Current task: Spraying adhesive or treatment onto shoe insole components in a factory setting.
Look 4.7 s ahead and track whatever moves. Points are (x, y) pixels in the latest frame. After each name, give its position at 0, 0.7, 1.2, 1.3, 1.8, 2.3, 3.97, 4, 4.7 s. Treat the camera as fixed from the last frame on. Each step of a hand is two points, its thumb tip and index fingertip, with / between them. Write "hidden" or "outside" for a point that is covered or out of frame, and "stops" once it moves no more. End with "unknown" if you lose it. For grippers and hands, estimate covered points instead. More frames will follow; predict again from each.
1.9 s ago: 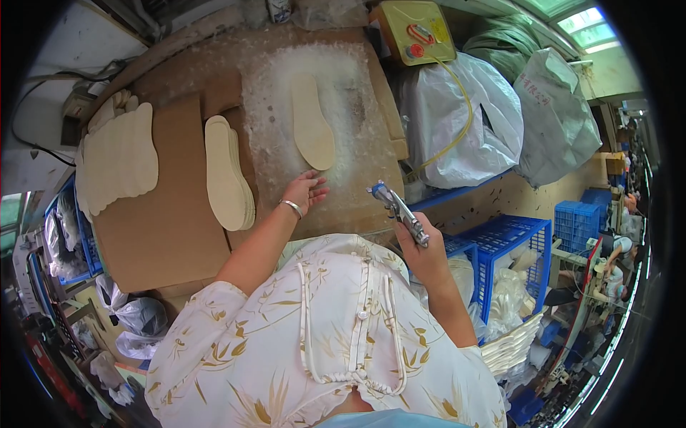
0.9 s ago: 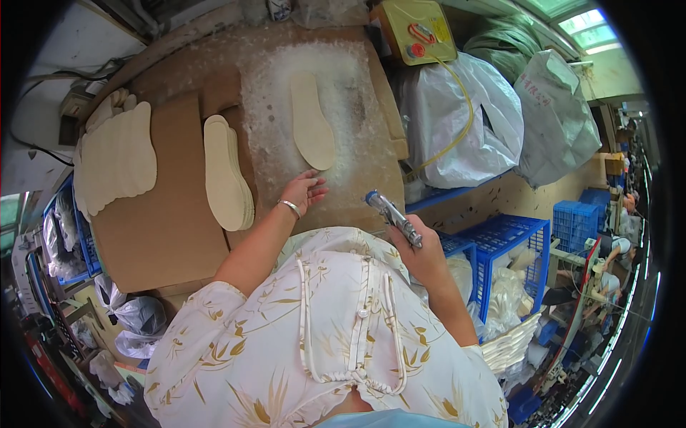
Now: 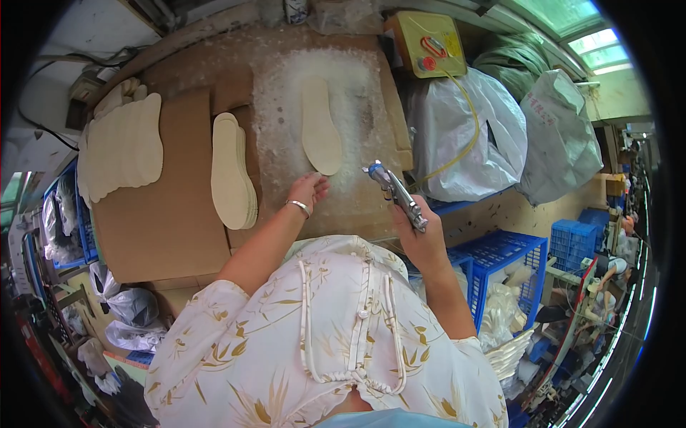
metal spray gun with blue nozzle: (398, 195) (393, 202) (372, 197) (373, 198) (375, 199) (384, 202) (396, 172) (396, 174) (387, 180)
cream shoe insole: (319, 126) (234, 101) (153, 135) stops
cream shoe insole: (228, 171) (228, 171) (228, 171) (228, 171) (228, 171) (230, 170) (318, 126) stops
left hand: (318, 176)/(319, 174) (216, 137)/(217, 136) (152, 170)/(151, 169) (155, 173)/(154, 172) (163, 182)/(159, 185) (241, 199)/(214, 184) (322, 170)/(324, 172) stops
right hand: (393, 211)/(398, 206) (391, 213)/(393, 218) (369, 210)/(373, 212) (369, 211)/(373, 213) (371, 212)/(375, 214) (380, 214)/(383, 212) (388, 190)/(393, 188) (388, 191)/(393, 188) (382, 194)/(389, 190)

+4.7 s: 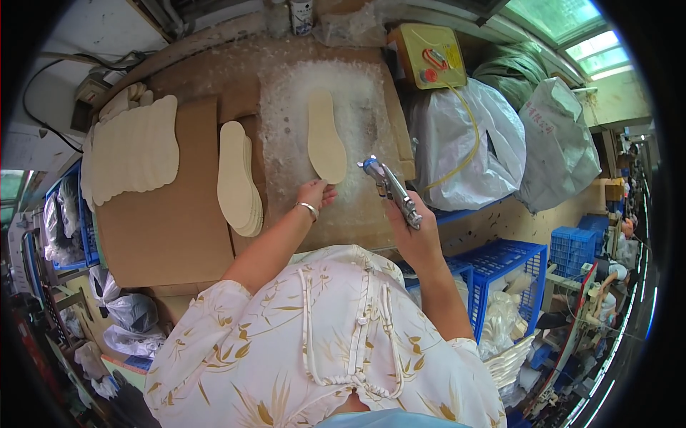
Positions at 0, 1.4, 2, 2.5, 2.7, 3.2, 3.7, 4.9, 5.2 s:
metal spray gun with blue nozzle: (393, 189) (403, 201) (399, 213) (398, 222) (400, 222) (398, 230) (396, 230) (400, 229) (401, 209)
left hand: (326, 180)/(328, 182) (325, 181)/(329, 183) (324, 182)/(328, 184) (325, 182)/(328, 184) (325, 183)/(327, 185) (325, 193)/(325, 185) stops
right hand: (389, 203)/(395, 199) (397, 219)/(403, 213) (394, 231)/(400, 225) (398, 237)/(404, 231) (397, 241)/(401, 234) (397, 245)/(403, 239) (390, 247)/(397, 242) (394, 243)/(401, 239) (396, 223)/(403, 221)

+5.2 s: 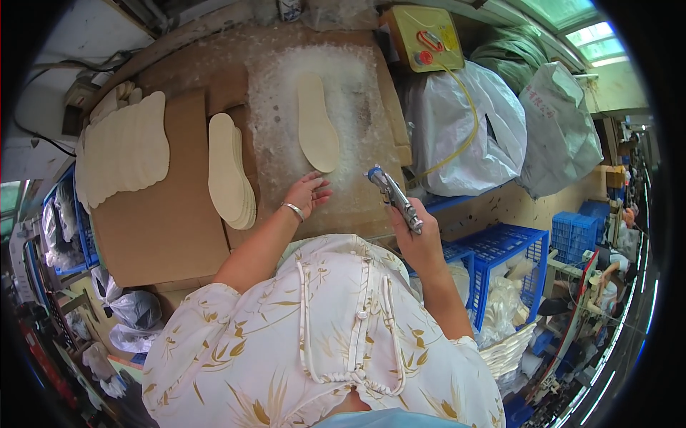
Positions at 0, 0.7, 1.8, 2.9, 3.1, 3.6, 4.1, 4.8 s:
metal spray gun with blue nozzle: (396, 198) (402, 193) (377, 194) (383, 202) (398, 204) (412, 202) (385, 166) (385, 164)
cream shoe insole: (316, 123) (315, 123) (164, 132) stops
cream shoe insole: (224, 168) (224, 168) (224, 168) (224, 166) (264, 146) (316, 126) stops
left hand: (319, 180)/(319, 174) (314, 168)/(314, 167) (161, 167)/(161, 165) (223, 187)/(213, 180) (249, 163)/(247, 156) (309, 154)/(308, 156) (322, 170)/(325, 174) (322, 171)/(325, 174)
right hand: (391, 212)/(398, 210) (398, 211)/(401, 199) (375, 208)/(379, 211) (381, 216)/(384, 210) (394, 216)/(395, 213) (408, 218)/(409, 213) (378, 181)/(386, 178) (381, 179)/(387, 178)

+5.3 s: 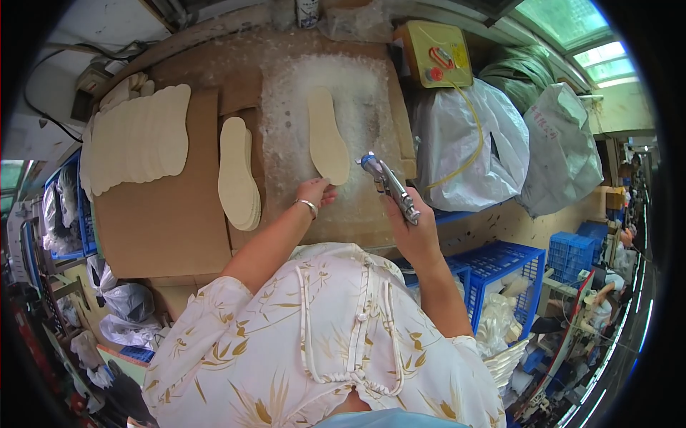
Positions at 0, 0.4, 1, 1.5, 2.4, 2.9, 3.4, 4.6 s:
metal spray gun with blue nozzle: (390, 186) (392, 186) (392, 186) (394, 188) (388, 203) (396, 202) (392, 216) (388, 230)
right hand: (387, 200)/(393, 195) (387, 198)/(394, 198) (388, 200)/(394, 197) (389, 202)/(395, 197) (386, 216)/(394, 210) (391, 219)/(397, 214) (391, 229)/(398, 223) (387, 244)/(393, 238)

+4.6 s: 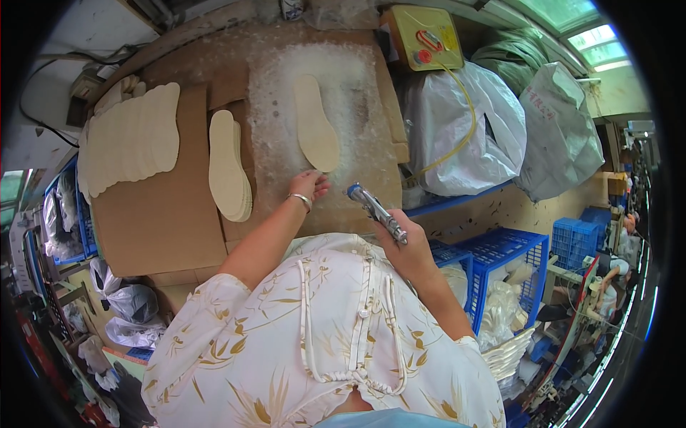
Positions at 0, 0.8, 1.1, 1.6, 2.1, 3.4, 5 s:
metal spray gun with blue nozzle: (377, 212) (378, 212) (392, 210) (388, 202) (400, 192) (380, 193) (411, 190)
cream shoe insole: (315, 124) (315, 124) (315, 124) (315, 124) (315, 123) (177, 125) (166, 126)
cream shoe insole: (225, 165) (225, 165) (225, 165) (225, 165) (225, 165) (225, 165) (315, 121)
left hand: (319, 171)/(321, 172) (317, 181)/(319, 174) (317, 181)/(319, 174) (318, 180)/(318, 173) (316, 165)/(318, 165) (170, 165)/(169, 163) (305, 137)/(302, 135)
right hand: (377, 227)/(384, 221) (377, 226)/(385, 220) (387, 225)/(394, 221) (384, 214)/(391, 212) (394, 210)/(397, 198) (375, 204)/(377, 206) (407, 203)/(408, 203)

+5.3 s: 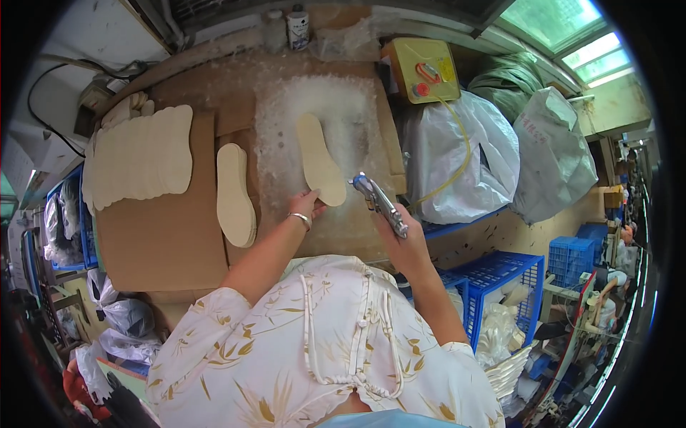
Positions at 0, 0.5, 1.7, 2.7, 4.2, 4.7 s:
metal spray gun with blue nozzle: (381, 203) (387, 192) (389, 206) (388, 223) (398, 243) (393, 254)
left hand: (318, 190)/(319, 192) (322, 196)/(324, 196) (324, 202)/(327, 204) (325, 205)/(327, 207) (324, 208)/(325, 208) (323, 215)/(324, 208)
right hand: (379, 217)/(383, 210) (380, 206)/(387, 204) (386, 219)/(391, 215) (386, 239)/(392, 232) (396, 258)/(402, 252) (390, 270)/(396, 264)

